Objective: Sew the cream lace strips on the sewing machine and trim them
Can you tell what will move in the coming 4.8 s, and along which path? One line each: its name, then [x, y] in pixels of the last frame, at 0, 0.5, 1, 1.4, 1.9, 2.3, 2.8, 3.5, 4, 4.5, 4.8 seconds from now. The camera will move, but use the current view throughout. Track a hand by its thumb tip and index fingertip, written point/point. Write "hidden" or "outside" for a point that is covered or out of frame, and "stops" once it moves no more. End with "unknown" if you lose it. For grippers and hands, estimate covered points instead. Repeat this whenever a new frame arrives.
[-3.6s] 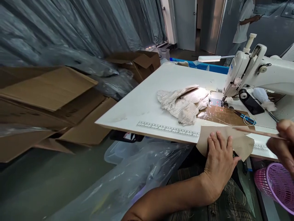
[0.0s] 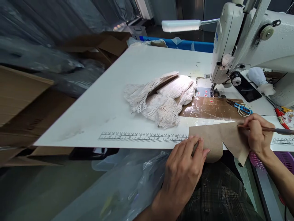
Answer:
beige fabric piece: [221, 138] [220, 142] [205, 167] [192, 140] [185, 110] [194, 104] [191, 92] [198, 87] [202, 86] [199, 86] [199, 68]
brown marking pencil: [267, 130] hidden hidden hidden hidden [264, 111] stops
pile of cream lace: [160, 99] [160, 99] [160, 99] [171, 94] [159, 71] [154, 70] stops
left hand: [205, 146]/[203, 140] [221, 160]/[203, 136] [188, 134]/[198, 125] [171, 116]/[159, 83] [169, 81]/[147, 60] [198, 109]/[200, 96] [196, 101]/[196, 96] unknown

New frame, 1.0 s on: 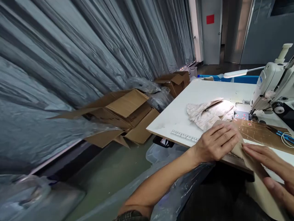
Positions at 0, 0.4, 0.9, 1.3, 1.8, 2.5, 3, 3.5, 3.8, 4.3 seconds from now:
beige fabric piece: [250, 163] [237, 145] [228, 125] [235, 123] [233, 116] [238, 113] [241, 112] [239, 111] [240, 99] [244, 92]
pile of cream lace: [210, 113] [217, 113] [209, 97] [206, 96] stops
left hand: [230, 143]/[238, 138] [213, 128]/[210, 105] [214, 104]/[203, 90] [237, 127]/[239, 117] [235, 120]/[235, 116] unknown
right hand: [256, 175]/[241, 150] [244, 165]/[237, 149] [234, 134]/[230, 126] [239, 131]/[235, 130] [239, 132]/[236, 131] [243, 131]/[238, 129] [248, 127]/[244, 122] [251, 126]/[245, 123] stops

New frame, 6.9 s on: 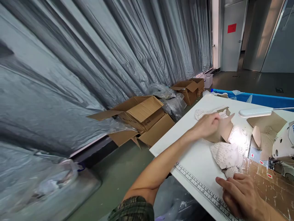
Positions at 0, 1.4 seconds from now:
pile of cream lace: [221, 138] [215, 145]
beige fabric piece: [224, 126] [163, 103]
left hand: [215, 120]/[219, 123] [180, 94]/[187, 100]
right hand: [223, 188]/[214, 180] [229, 183]/[218, 183]

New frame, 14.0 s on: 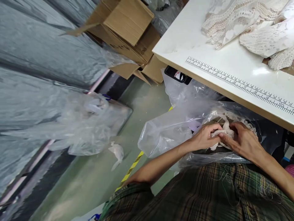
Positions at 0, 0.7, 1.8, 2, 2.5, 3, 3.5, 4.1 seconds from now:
clear plastic bag: [186, 132] [189, 127] [190, 131] [190, 132] [191, 126] stops
bundle of cream lace and beige pieces: [225, 130] [228, 132] [227, 133] [228, 134] [232, 132] [228, 133] [228, 132] [232, 137]
left hand: [222, 136]/[221, 136] [229, 132]/[219, 133] [224, 121]/[224, 121] [232, 125]/[236, 125] [238, 126]/[241, 122] [237, 125]/[245, 122] [238, 127]/[237, 127] [239, 130]/[236, 129]
right hand: [224, 131]/[227, 129] [225, 132]/[224, 136] [232, 130]/[232, 132] [234, 129]/[231, 130] [251, 127]/[248, 122] [241, 126]/[239, 128] [243, 127]/[242, 127] outside

